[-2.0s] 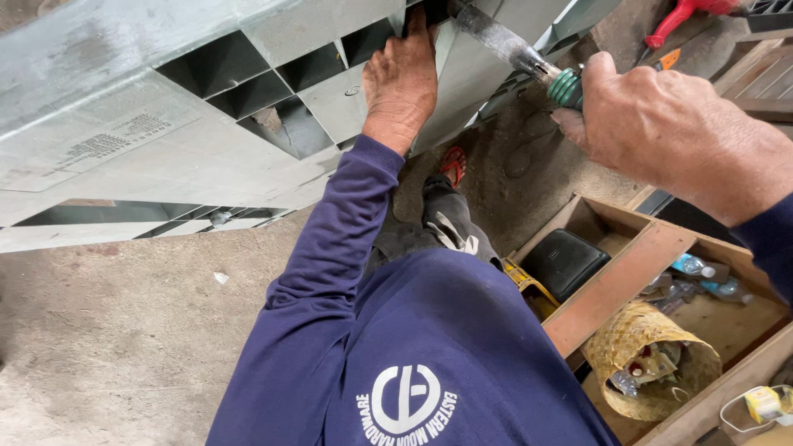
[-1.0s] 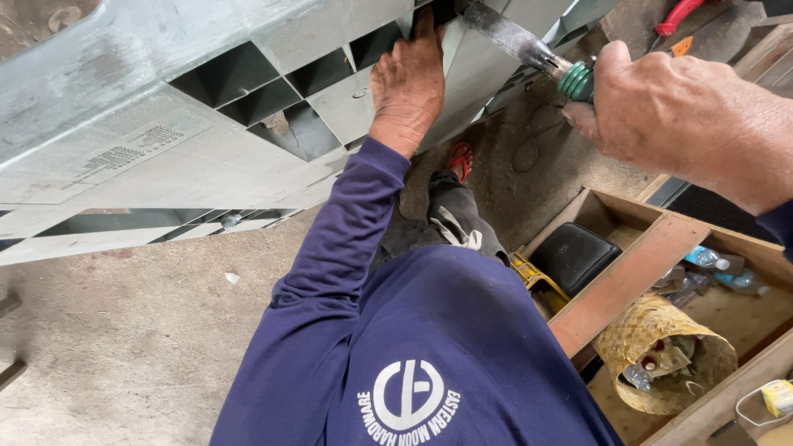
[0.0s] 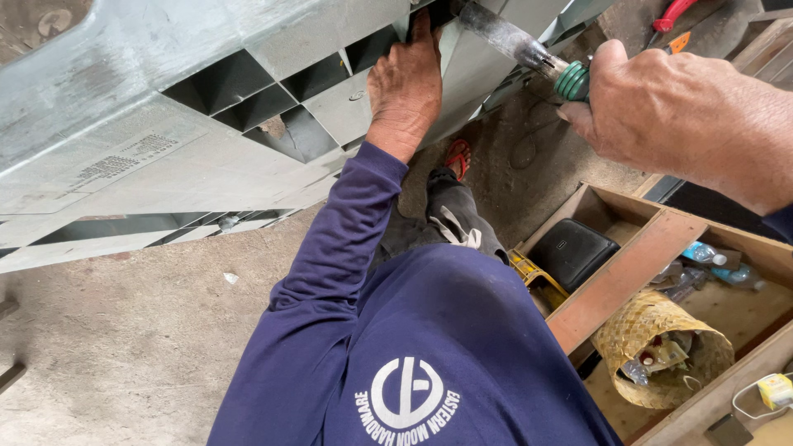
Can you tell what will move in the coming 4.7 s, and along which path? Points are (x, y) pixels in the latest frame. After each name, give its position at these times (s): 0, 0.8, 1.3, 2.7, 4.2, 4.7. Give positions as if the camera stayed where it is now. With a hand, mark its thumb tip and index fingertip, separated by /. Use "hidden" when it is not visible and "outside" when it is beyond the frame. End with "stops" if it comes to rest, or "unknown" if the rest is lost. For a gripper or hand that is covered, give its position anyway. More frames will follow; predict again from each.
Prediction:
soldering iron with green and black handle: (555, 71) (568, 85) (514, 165) (518, 137) (524, 130) (539, 138)
right hand: (574, 121)/(638, 87) (588, 137)/(638, 109) (514, 194)/(528, 170) (516, 169)/(549, 160) (524, 163)/(557, 151) (546, 171)/(559, 145)

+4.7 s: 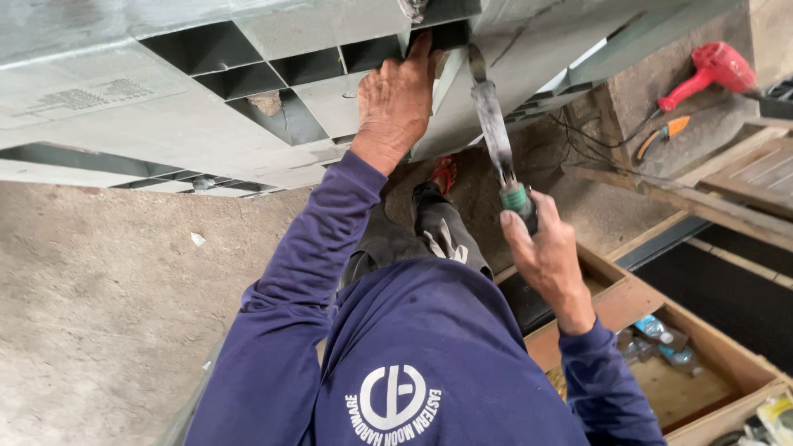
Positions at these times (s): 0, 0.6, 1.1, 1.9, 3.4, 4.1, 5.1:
soldering iron with green and black handle: (508, 180) (507, 156) (510, 129) (516, 121) (510, 118) (503, 122) (484, 176)
left hand: (435, 58)/(425, 30) (421, 66)/(415, 35) (406, 75)/(417, 39) (407, 75)/(412, 44) (410, 76)/(409, 84) (413, 70)/(411, 73) (456, 172)/(457, 180)
right hand: (507, 213)/(525, 191) (510, 188)/(528, 160) (521, 165)/(539, 146) (522, 172)/(563, 156) (522, 172)/(562, 158) (509, 176)/(551, 157) (483, 221)/(499, 188)

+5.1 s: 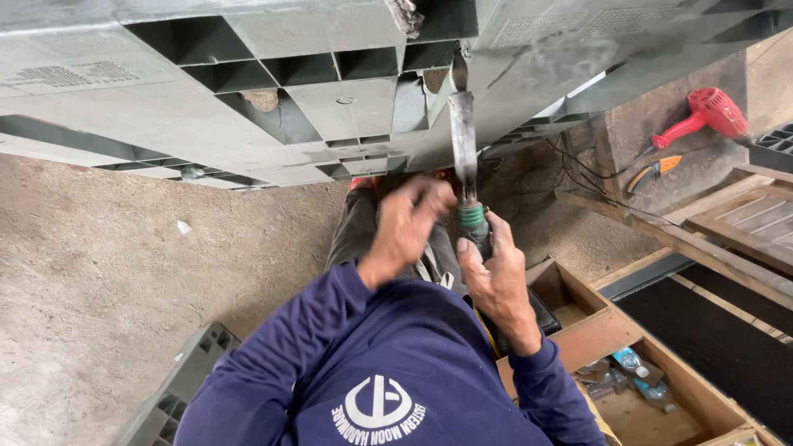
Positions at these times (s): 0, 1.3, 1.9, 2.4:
soldering iron with green and black handle: (468, 196) (403, 148) (393, 138) (383, 131)
left hand: (440, 189)/(442, 196) (402, 192)/(382, 214) (389, 182)/(369, 209) (380, 169)/(354, 200)

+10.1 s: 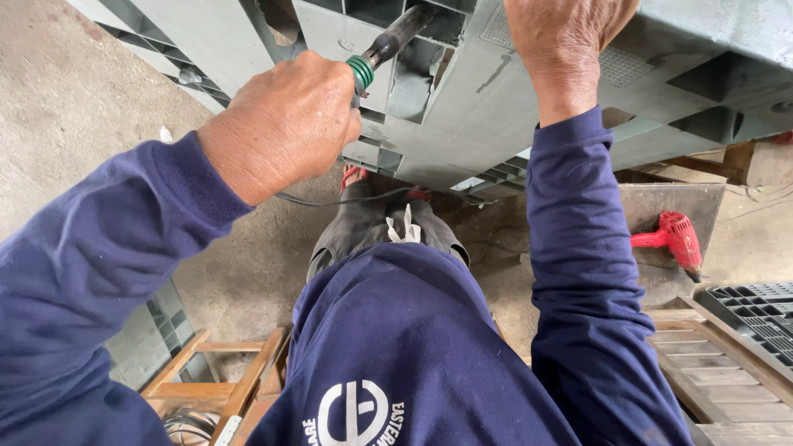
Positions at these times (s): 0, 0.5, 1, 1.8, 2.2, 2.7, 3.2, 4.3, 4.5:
soldering iron with green and black handle: (370, 59) (371, 66) (354, 62) (398, 163) (438, 182) (465, 119) (467, 113) (461, 101) (459, 101)
left hand: (350, 117)/(323, 110) (351, 124)/(332, 114) (346, 116)/(321, 90) (359, 207)/(367, 185) (371, 63)/(362, 38) (397, 32)/(386, 3) (396, 32)/(388, 6) stops

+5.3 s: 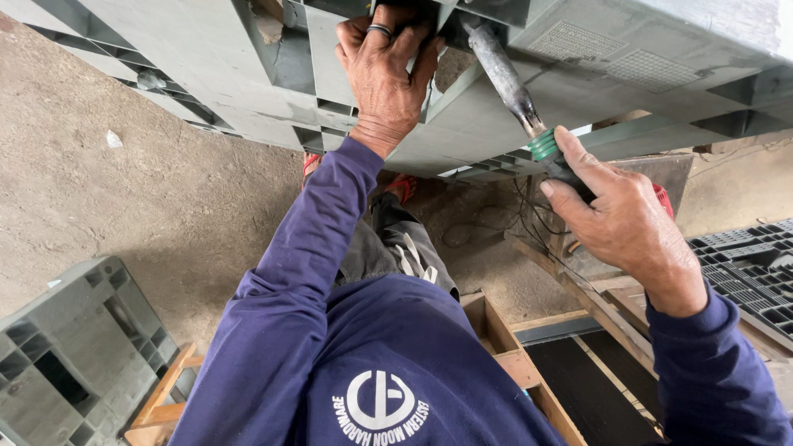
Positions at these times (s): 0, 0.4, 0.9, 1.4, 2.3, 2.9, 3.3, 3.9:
soldering iron with green and black handle: (535, 129) (530, 131) (523, 134) (526, 132) (528, 141) (521, 143) (497, 162) (487, 157)
left hand: (440, 41)/(428, 26) (440, 40)/(431, 25) (441, 41)/(430, 22) (427, 65)/(446, 41) (424, 58)/(447, 36) (414, 63)/(441, 40) (408, 62)/(420, 50) outside
right hand: (550, 189)/(564, 131) (537, 197)/(553, 131) (528, 200)/(547, 133) (531, 194)/(552, 131) (537, 197)/(556, 145) (526, 203)/(546, 149) (502, 216)/(521, 169) (496, 206)/(509, 160)

